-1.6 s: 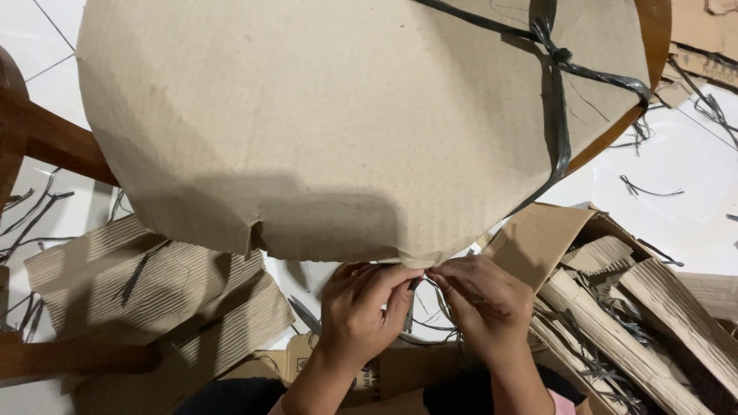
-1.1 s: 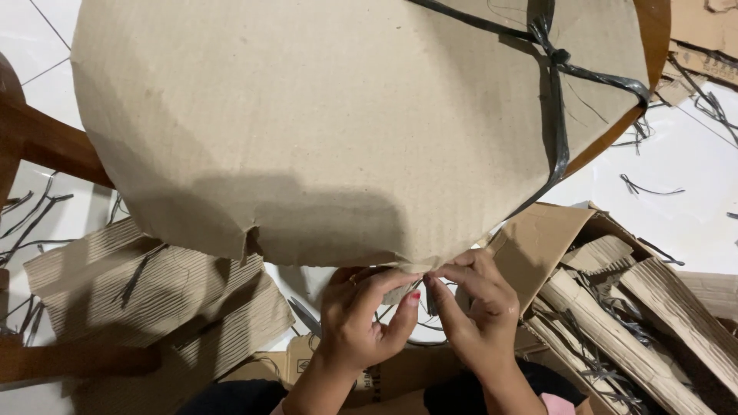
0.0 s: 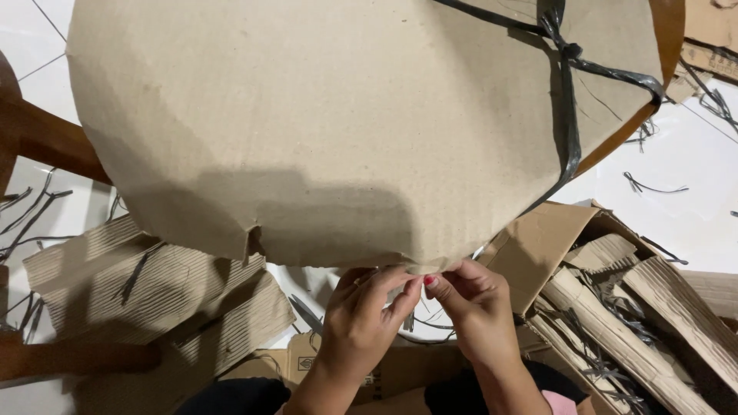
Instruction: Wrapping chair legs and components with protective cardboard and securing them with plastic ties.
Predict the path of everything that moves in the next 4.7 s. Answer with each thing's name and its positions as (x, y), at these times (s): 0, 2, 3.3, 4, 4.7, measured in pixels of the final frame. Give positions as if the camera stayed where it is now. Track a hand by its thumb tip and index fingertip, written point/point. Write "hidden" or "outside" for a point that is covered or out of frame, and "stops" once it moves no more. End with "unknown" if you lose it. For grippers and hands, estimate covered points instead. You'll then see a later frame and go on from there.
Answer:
black plastic tie: hidden hidden (436, 275) (455, 275) (369, 223)
black plastic tie: (417, 284) (394, 249) stops
right hand: (429, 281)/(423, 267) (383, 269)/(392, 261) (420, 317)/(435, 303) (427, 259)/(428, 246) (403, 236)/(398, 217)

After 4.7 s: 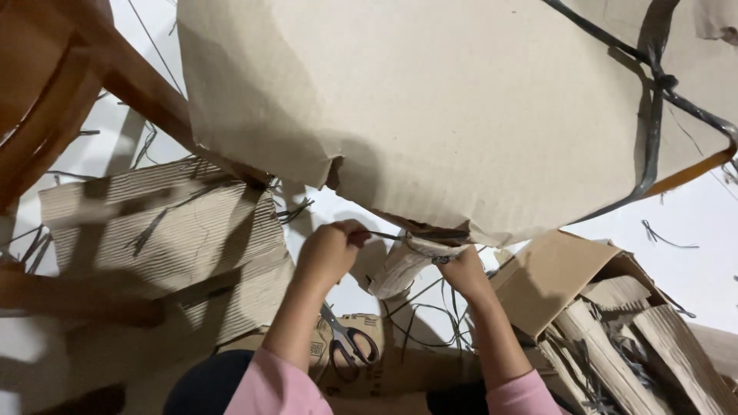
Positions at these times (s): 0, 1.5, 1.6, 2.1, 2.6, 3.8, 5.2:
black plastic tie: (392, 236) (424, 294) (425, 294) (421, 301) (417, 298) (426, 295) (418, 290)
left hand: (360, 241)/(367, 238) (409, 306)/(424, 305) (402, 308)/(423, 300) (407, 313)/(424, 308) (387, 306)/(406, 296) (405, 289)/(398, 285) (409, 288)/(413, 289)
right hand: (423, 254)/(420, 235) (443, 308)/(437, 279) (436, 303)/(430, 286) (427, 295)/(421, 289) (423, 319)/(430, 285) (448, 313)/(442, 309) (443, 268)/(441, 260)

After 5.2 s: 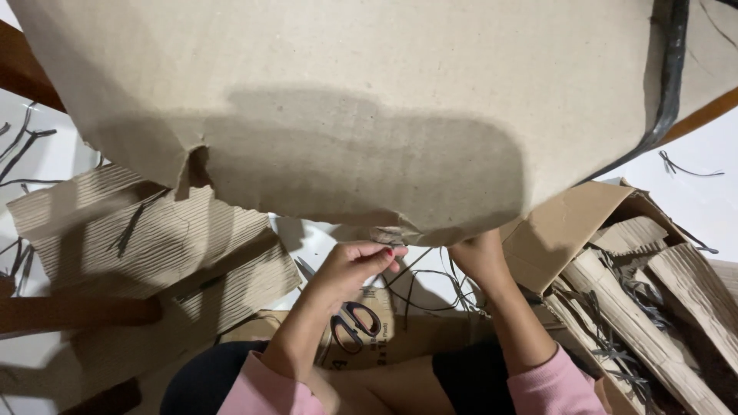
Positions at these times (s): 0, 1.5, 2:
black plastic tie: (406, 256) (422, 259) (419, 254)
left hand: (395, 255)/(401, 255) (407, 262)/(406, 247) (415, 268)/(409, 249)
right hand: (431, 231)/(429, 222) (424, 293)/(418, 289) (409, 262)/(415, 266)

